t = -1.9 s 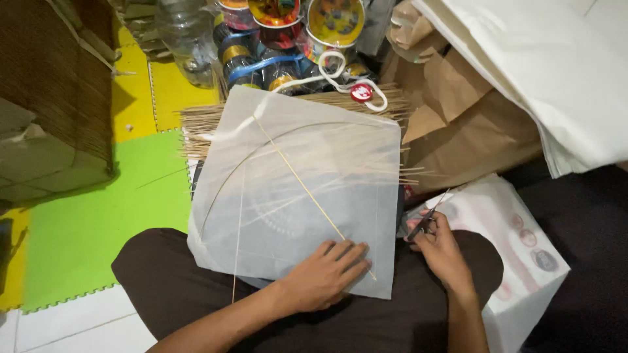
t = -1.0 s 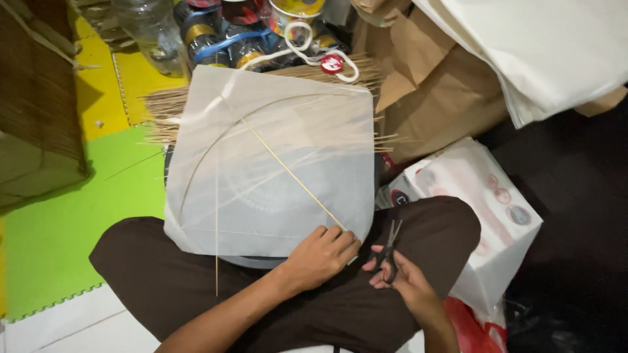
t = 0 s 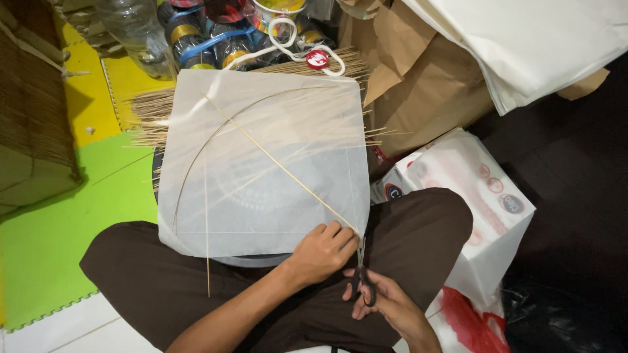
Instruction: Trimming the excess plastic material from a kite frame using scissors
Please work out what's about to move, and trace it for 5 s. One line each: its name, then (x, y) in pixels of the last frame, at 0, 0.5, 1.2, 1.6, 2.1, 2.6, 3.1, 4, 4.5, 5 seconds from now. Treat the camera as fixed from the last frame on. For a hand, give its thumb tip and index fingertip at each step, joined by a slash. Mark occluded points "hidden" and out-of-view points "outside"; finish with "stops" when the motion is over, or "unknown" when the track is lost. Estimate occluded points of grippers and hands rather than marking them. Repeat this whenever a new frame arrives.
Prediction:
right hand: (359, 287)/(345, 275) (357, 289)/(345, 274) (360, 281)/(349, 276) (364, 279)/(351, 275) (364, 281)/(351, 277) (364, 281)/(352, 279) (364, 283)/(352, 280) (365, 281)/(354, 277) (367, 286)/(356, 278) (369, 277)/(356, 274)

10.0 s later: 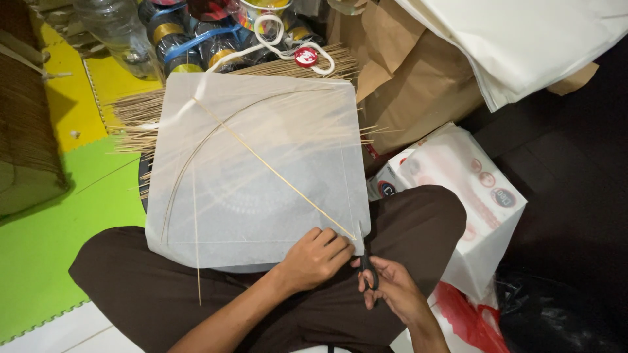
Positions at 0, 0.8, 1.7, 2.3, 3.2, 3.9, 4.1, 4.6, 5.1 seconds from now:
left hand: (349, 251)/(349, 248) (350, 253)/(348, 249) (352, 253)/(346, 251) (354, 253)/(348, 248) (354, 255)/(347, 256) (352, 257)/(349, 257) (352, 259)/(348, 259) stops
right hand: (364, 269)/(353, 265) (366, 269)/(365, 274) (363, 268)/(369, 278) (362, 266)/(362, 273) (363, 268)/(370, 276) (363, 266)/(370, 273) stops

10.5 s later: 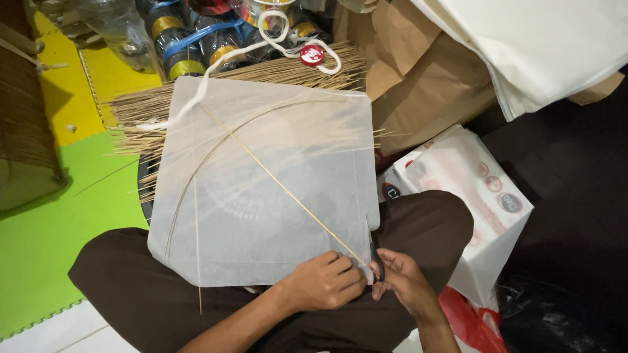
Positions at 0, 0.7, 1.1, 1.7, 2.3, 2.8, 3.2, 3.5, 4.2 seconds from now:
left hand: (362, 280)/(357, 281) (362, 286)/(357, 278) (338, 228)/(339, 221) (331, 229)/(331, 230) (333, 171)/(338, 158) (363, 103)/(367, 86) (375, 113)/(374, 95) (379, 177)/(388, 170) (376, 224)/(378, 219)
right hand: (367, 263)/(371, 270) (367, 262)/(362, 262) (366, 260)/(372, 267) (364, 263)/(373, 266) (365, 262)/(360, 261) (363, 265)/(357, 261) (361, 263)/(364, 268) stops

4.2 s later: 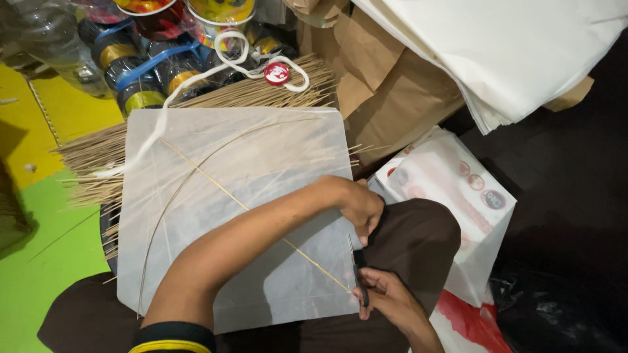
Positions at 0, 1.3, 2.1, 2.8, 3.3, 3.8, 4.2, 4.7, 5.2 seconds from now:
right hand: (349, 289)/(353, 294) (349, 288)/(359, 291) (352, 289)/(357, 291) (353, 286)/(358, 287) (353, 284)/(354, 285) (352, 284)/(353, 284) (353, 282)/(353, 281) (353, 281)/(353, 279) (354, 278)/(354, 272)

